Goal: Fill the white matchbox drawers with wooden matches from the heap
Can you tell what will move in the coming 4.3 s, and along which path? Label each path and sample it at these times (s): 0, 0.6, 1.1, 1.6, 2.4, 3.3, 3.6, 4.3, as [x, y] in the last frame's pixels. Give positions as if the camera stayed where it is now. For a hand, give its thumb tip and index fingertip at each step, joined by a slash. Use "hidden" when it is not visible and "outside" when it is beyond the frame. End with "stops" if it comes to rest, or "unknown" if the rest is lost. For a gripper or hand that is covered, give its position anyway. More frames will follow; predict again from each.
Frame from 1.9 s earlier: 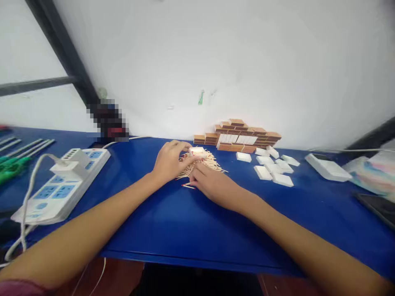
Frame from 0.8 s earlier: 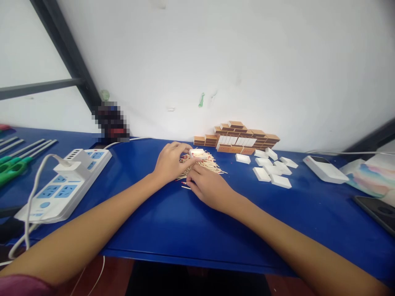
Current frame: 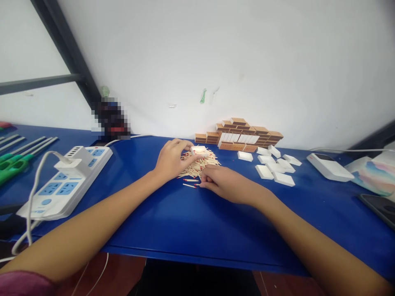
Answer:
white matchbox drawer filled with matches: [199, 150] [198, 149] [198, 149] [199, 150] [208, 163] [201, 153] [202, 153] [210, 160]
small bunch of red-tipped matches: [199, 185] [189, 180] [189, 182] [191, 185] [211, 162] hidden hidden hidden
wooden match: [189, 186] [189, 186] [189, 186] [189, 186] [189, 186] [187, 188] [205, 170] [212, 153]
left hand: [201, 156]/[194, 149] [199, 154]/[193, 148] [200, 155]/[193, 147] [200, 156]/[193, 148] [211, 175]/[206, 159] [201, 157]/[196, 151] [201, 158]/[196, 151] [210, 169]/[205, 156]
right hand: [203, 184]/[207, 187] [193, 179]/[196, 182] [194, 181]/[195, 184] [198, 183]/[197, 185] [214, 162]/[214, 163] [185, 189]/[188, 188] [203, 171]/[203, 175] [214, 153]/[213, 153]

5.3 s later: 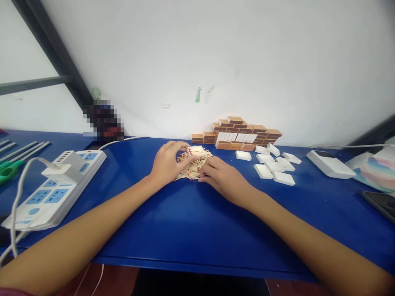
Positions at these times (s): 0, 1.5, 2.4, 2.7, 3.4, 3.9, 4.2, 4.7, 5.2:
white matchbox drawer filled with matches: [196, 151] [194, 149] [180, 141] [183, 142] [202, 159] [205, 163] stops
small bunch of red-tipped matches: [199, 179] [198, 186] [177, 177] [174, 180] [206, 156] [205, 160] hidden hidden hidden
left hand: [196, 157]/[191, 149] [195, 155]/[188, 146] [182, 145]/[176, 138] [186, 147]/[178, 140] [203, 168]/[197, 156] [207, 173]/[201, 158] [207, 173]/[201, 159] [208, 176]/[203, 161] [207, 173]/[201, 157]
right hand: [202, 177]/[203, 180] [202, 183]/[204, 186] [183, 181]/[180, 177] [177, 178]/[178, 180] [210, 155]/[210, 158] [208, 161]/[209, 164] [208, 162]/[208, 164] [209, 162]/[210, 165] [212, 159]/[211, 160]

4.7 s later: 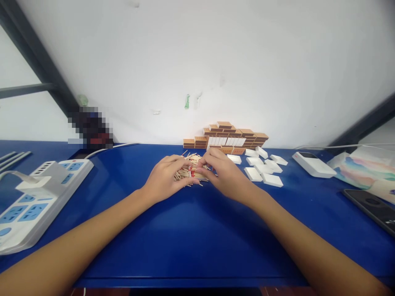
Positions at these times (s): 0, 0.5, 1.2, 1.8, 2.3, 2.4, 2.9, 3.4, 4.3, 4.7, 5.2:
white matchbox drawer filled with matches: [197, 171] [196, 168] [196, 170] [179, 151] [185, 158] [186, 160] [198, 171] [197, 168] [197, 169] [189, 161] [186, 159]
wooden match: hidden hidden hidden hidden [208, 175] [211, 170] [199, 168] hidden hidden hidden hidden
left hand: [198, 182]/[194, 167] [197, 179]/[191, 163] [199, 182]/[193, 165] [180, 156]/[173, 148] [186, 164]/[179, 154] [187, 166]/[180, 156] [199, 182]/[194, 166] [198, 181]/[192, 165] [198, 181]/[191, 165] [190, 168]/[184, 157] [186, 165]/[180, 156]
right hand: [199, 167]/[200, 171] [202, 165]/[201, 166] [202, 166]/[201, 168] [210, 173]/[213, 174] [211, 176]/[216, 180] [216, 169]/[220, 173] [202, 168]/[204, 170] [202, 170]/[202, 172] [203, 168]/[204, 170] [215, 158]/[216, 160] [234, 159]/[233, 154]

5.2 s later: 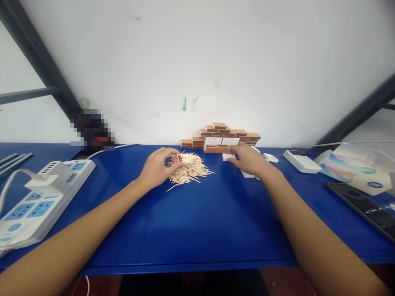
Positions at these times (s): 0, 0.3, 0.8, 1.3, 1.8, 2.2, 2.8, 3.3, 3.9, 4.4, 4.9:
white matchbox drawer filled with matches: [185, 159] [188, 160] [192, 164] [193, 162] [192, 162] [190, 161] [191, 161] [192, 162] [191, 159] [192, 160] [195, 164]
empty white matchbox drawer: [228, 157] [229, 158] [207, 151] [203, 146] [228, 158] [219, 163] stops
orange-brown matchbox sleeve: [254, 136] [254, 136] [254, 136] [254, 136] [254, 136] [254, 136] [252, 132] [247, 131] [211, 153] [211, 154] [212, 156]
left hand: [185, 164]/[180, 156] [188, 168]/[182, 158] [192, 171]/[187, 160] [192, 170]/[187, 159] [192, 170]/[186, 159] [192, 170]/[186, 159] [192, 170]/[186, 158] [192, 170]/[185, 159] [190, 168]/[184, 156] [192, 169]/[185, 157] [196, 175]/[188, 160]
right hand: [229, 158]/[229, 154] [226, 160]/[228, 156] [207, 151]/[205, 146] [207, 149]/[211, 150] [227, 156]/[233, 156] [233, 149]/[235, 151] [247, 133]/[252, 136] [250, 132]/[254, 134] [214, 147]/[213, 158] [214, 149]/[213, 160] [208, 157]/[202, 154]

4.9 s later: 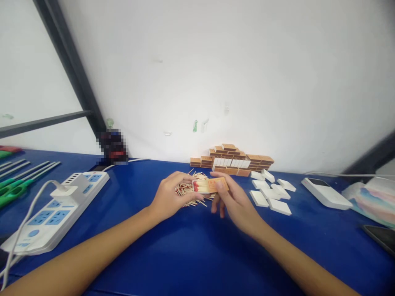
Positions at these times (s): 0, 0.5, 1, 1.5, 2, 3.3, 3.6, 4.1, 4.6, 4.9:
white matchbox drawer filled with matches: [202, 187] [197, 212] [198, 211] [197, 215] [194, 208] hidden hidden hidden hidden hidden
orange-brown matchbox sleeve: [218, 185] [203, 205] [203, 204] [200, 207] [196, 201] [199, 200] [198, 199] [200, 200] [199, 172] [183, 157]
left hand: [202, 199]/[195, 182] [207, 240]/[205, 192] [208, 241]/[209, 187] [209, 236]/[214, 195] [208, 230]/[207, 193] [208, 219]/[208, 190] [206, 213]/[206, 190] [207, 218]/[207, 184] [196, 178]/[194, 166] [190, 162]/[187, 154]
right hand: [216, 181]/[210, 176] [204, 201]/[193, 193] [206, 198]/[195, 188] [202, 199]/[191, 198] [205, 194]/[198, 200] [200, 198]/[202, 211] [205, 190]/[199, 207] [201, 193]/[206, 211] [209, 183]/[208, 192] [205, 190]/[208, 197]

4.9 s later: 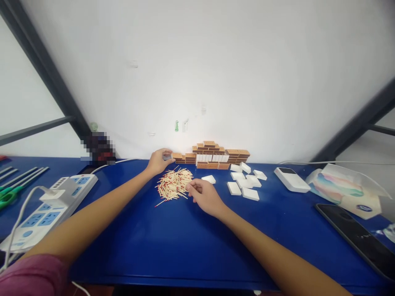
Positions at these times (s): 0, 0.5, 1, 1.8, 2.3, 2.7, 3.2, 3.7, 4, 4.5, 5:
empty white matchbox drawer: [209, 179] [209, 179] [208, 180] [176, 187] [159, 164] [163, 168] [172, 177] [166, 173] [165, 172] [167, 174] [167, 175]
orange-brown matchbox sleeve: [168, 156] [180, 155] stops
wooden match: [160, 203] [160, 203] [160, 203] [160, 203] [160, 203] [159, 208] [172, 183] hidden hidden hidden hidden
left hand: [175, 160]/[173, 153] [180, 158]/[177, 154] [154, 170]/[156, 167] [176, 196]/[178, 181] [159, 170]/[155, 163] [162, 174]/[158, 165] [169, 183]/[167, 174] [165, 178]/[162, 170] stops
right hand: [185, 185]/[188, 191] [185, 188]/[189, 196] [210, 186]/[205, 177] [180, 195]/[172, 182] [175, 189]/[174, 192] [161, 207]/[160, 206] [176, 183]/[175, 185] [176, 192]/[171, 193] [172, 202]/[169, 203] [174, 201]/[175, 201] [175, 201]/[177, 202]

